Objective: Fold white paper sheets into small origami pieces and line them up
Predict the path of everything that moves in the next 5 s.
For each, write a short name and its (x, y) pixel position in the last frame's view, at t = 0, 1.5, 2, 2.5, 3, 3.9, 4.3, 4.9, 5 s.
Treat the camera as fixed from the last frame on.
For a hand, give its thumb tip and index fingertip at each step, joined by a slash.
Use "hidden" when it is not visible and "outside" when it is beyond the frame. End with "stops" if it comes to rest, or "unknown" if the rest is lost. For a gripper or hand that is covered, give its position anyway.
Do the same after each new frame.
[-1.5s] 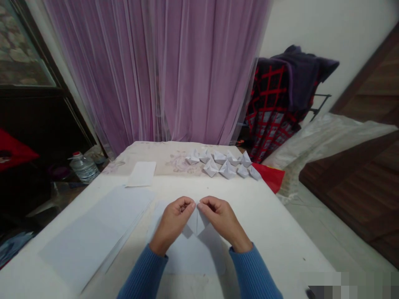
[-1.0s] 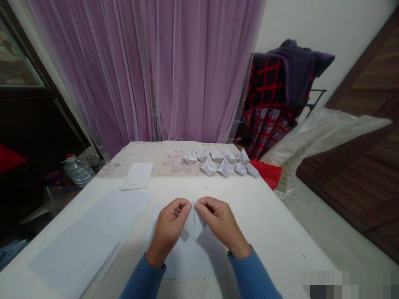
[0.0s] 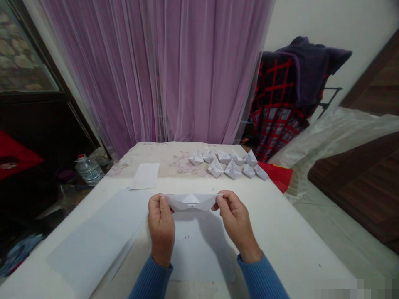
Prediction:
white origami paper boat: (191, 202) (198, 209) (196, 215) (197, 214) stops
left hand: (164, 197)/(167, 198) (181, 203)/(179, 196) (177, 214)/(178, 201) (178, 215)/(184, 210) (191, 218)/(186, 218) (191, 217)/(190, 219) stops
right hand: (218, 196)/(216, 199) (216, 199)/(215, 203) (217, 208)/(216, 212) (216, 209)/(216, 208) (215, 213)/(210, 212) (203, 215)/(209, 211) (196, 218)/(203, 208) (206, 218)/(210, 204) (208, 218)/(212, 204)

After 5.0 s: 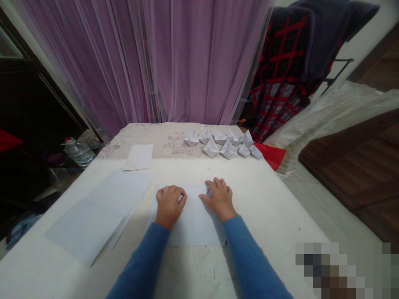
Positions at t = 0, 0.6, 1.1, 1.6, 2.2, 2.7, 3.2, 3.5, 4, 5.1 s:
left hand: (184, 196)/(185, 197) (184, 196)/(185, 197) (185, 195)/(185, 196) (189, 196)/(184, 196) (176, 199)/(185, 196) (177, 201)/(187, 194) (185, 201)/(189, 191) (183, 205)/(188, 195) (179, 212)/(185, 201) (175, 206)/(181, 199)
right hand: (202, 195)/(206, 183) (202, 186)/(198, 186) (202, 193)/(200, 195) (202, 193)/(200, 194) (202, 193)/(201, 194) (195, 194)/(191, 192) (196, 197)/(192, 194) (205, 200)/(198, 196) (198, 210)/(196, 198) (211, 198)/(207, 196)

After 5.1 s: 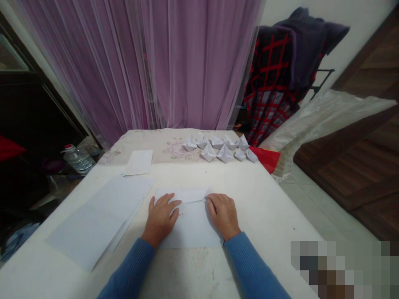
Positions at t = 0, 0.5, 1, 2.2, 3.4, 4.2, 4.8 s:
white origami paper boat: (191, 196) (189, 197) (194, 197) (189, 204) (189, 209) (186, 203) (190, 214)
left hand: (175, 209)/(181, 202) (177, 206)/(177, 196) (180, 210)/(183, 209) (172, 207)/(173, 205) (176, 207)/(174, 202) (177, 205)/(171, 195) (179, 210)/(179, 197)
right hand: (210, 200)/(206, 199) (210, 201)/(206, 199) (208, 200)/(207, 193) (207, 201)/(206, 199) (204, 201)/(204, 203) (204, 201)/(202, 204) (198, 206)/(197, 207)

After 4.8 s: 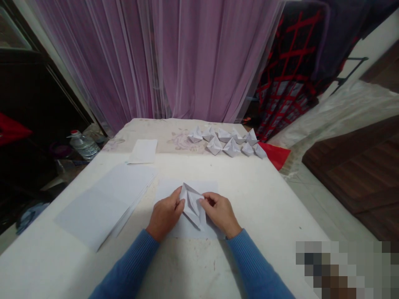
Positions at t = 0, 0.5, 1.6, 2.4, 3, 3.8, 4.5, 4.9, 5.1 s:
white origami paper boat: (193, 205) (193, 206) (191, 205) (187, 201) (186, 203) (188, 216) (196, 205) (195, 211) (194, 211)
left hand: (181, 201)/(181, 188) (181, 206)/(181, 186) (179, 204)/(180, 188) (180, 193)/(180, 180) (170, 194)/(172, 196) (179, 205)/(178, 180) (184, 204)/(183, 211) (184, 207)/(180, 216) (182, 208)/(178, 216)
right hand: (200, 199)/(200, 199) (206, 200)/(205, 206) (209, 198)/(206, 201) (202, 217)/(196, 222) (209, 212)/(206, 215) (204, 202)/(204, 196) (203, 199)/(203, 207) (201, 204)/(202, 210) (202, 205)/(203, 211)

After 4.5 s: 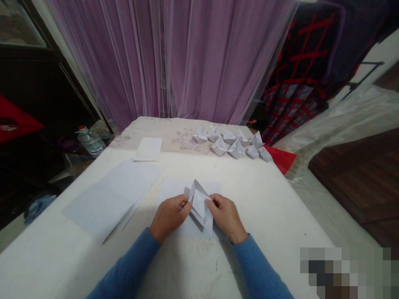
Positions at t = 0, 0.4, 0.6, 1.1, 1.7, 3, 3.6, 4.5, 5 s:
white origami paper boat: (199, 205) (198, 211) (197, 211) (197, 212) (195, 210) (202, 189) (202, 188) (206, 166) (205, 146)
left hand: (188, 203)/(186, 210) (187, 206)/(183, 215) (185, 207)/(181, 215) (184, 206)/(179, 215) (184, 205)/(176, 215) (191, 199)/(194, 190) (185, 194)/(186, 192) (176, 188)/(177, 182) (175, 186)/(175, 181)
right hand: (207, 200)/(207, 207) (204, 204)/(205, 210) (205, 206)/(206, 211) (209, 211)/(209, 215) (207, 206)/(210, 214) (210, 177)/(213, 172) (217, 181)/(214, 178) (215, 175)/(212, 176) (209, 155)/(207, 157)

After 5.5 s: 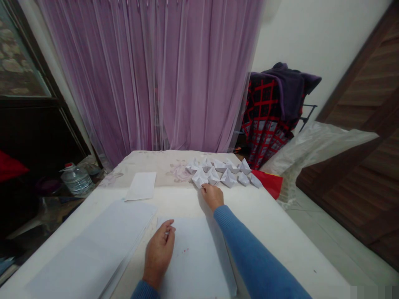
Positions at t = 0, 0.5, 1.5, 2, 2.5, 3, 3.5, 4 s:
white origami paper boat: (199, 179) (192, 183) (193, 183) (193, 183) (193, 183) (193, 183) (194, 184) (197, 178)
right hand: (204, 189)/(202, 188) (199, 194)/(196, 189) (221, 182)/(223, 183) (236, 184)/(236, 186) (233, 184)/(234, 182) (199, 195)/(195, 188) (196, 192)/(199, 196) (200, 186)/(202, 190)

